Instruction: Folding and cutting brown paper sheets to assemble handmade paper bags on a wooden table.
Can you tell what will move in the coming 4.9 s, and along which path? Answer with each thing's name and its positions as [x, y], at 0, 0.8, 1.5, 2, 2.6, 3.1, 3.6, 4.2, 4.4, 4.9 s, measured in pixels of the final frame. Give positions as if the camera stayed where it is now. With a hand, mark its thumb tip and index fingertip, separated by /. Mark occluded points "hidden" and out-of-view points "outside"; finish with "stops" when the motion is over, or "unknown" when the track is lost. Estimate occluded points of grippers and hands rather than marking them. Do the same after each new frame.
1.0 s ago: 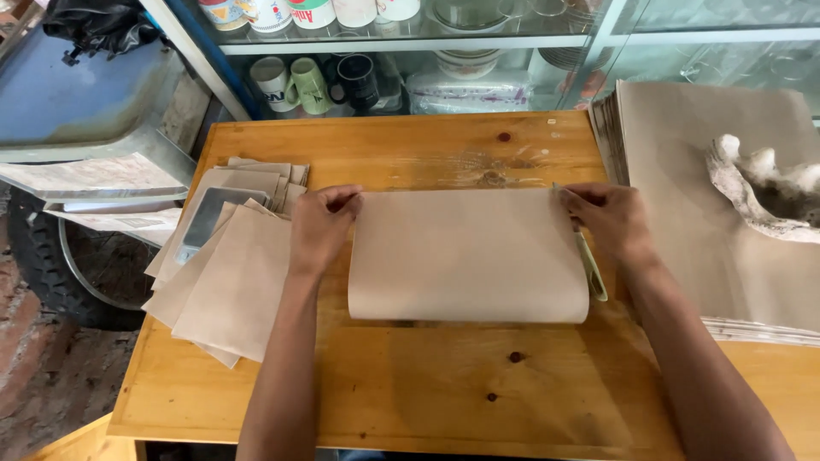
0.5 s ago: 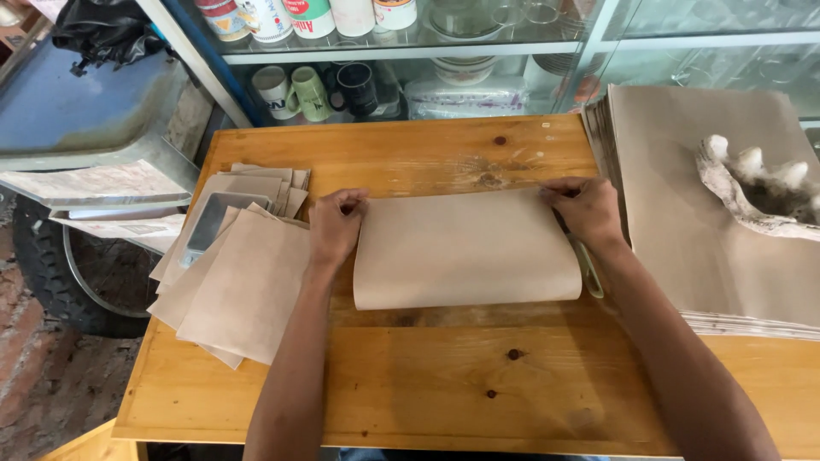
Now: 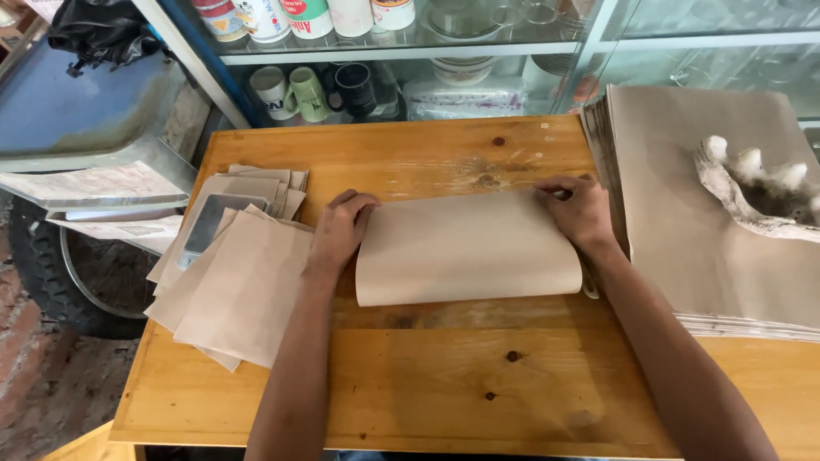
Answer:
left hand: [370, 204]/[380, 203] [409, 219]/[381, 215] [462, 270]/[402, 230] [453, 271]/[406, 232] [446, 268]/[399, 233] [446, 270]/[401, 235] [446, 271]/[400, 236] [565, 303]/[548, 258] [538, 285]/[519, 250] [445, 286]/[410, 245]
right hand: [537, 194]/[538, 184] [515, 206]/[514, 206] [470, 295]/[512, 218] [462, 270]/[479, 220] [558, 310]/[573, 262] [508, 344]/[536, 288] [537, 330]/[552, 276] [533, 346]/[529, 294] [535, 336]/[537, 286] [537, 330]/[540, 281]

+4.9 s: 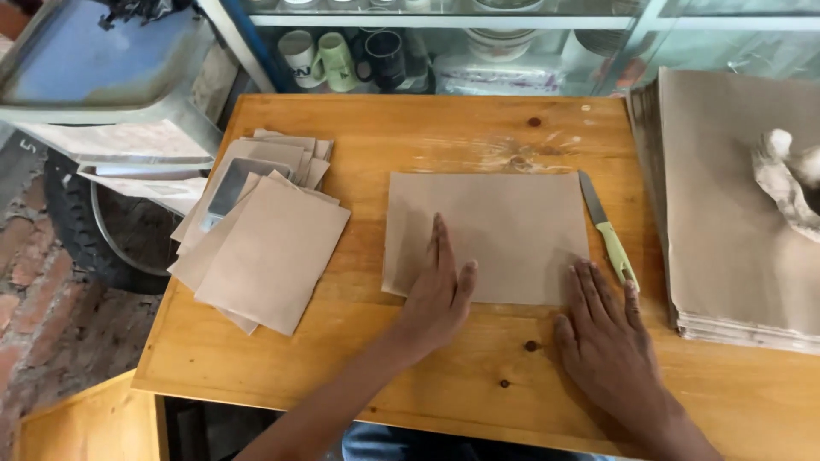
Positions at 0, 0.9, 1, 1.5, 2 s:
left hand: [474, 265]/[439, 222] [441, 260]/[424, 217] [439, 260]/[418, 216] [427, 271]/[410, 225] [470, 311]/[436, 263]
right hand: [563, 319]/[571, 270] [500, 260]/[510, 220] [497, 264]/[505, 219] [527, 243]/[525, 202] [488, 189]/[491, 156]

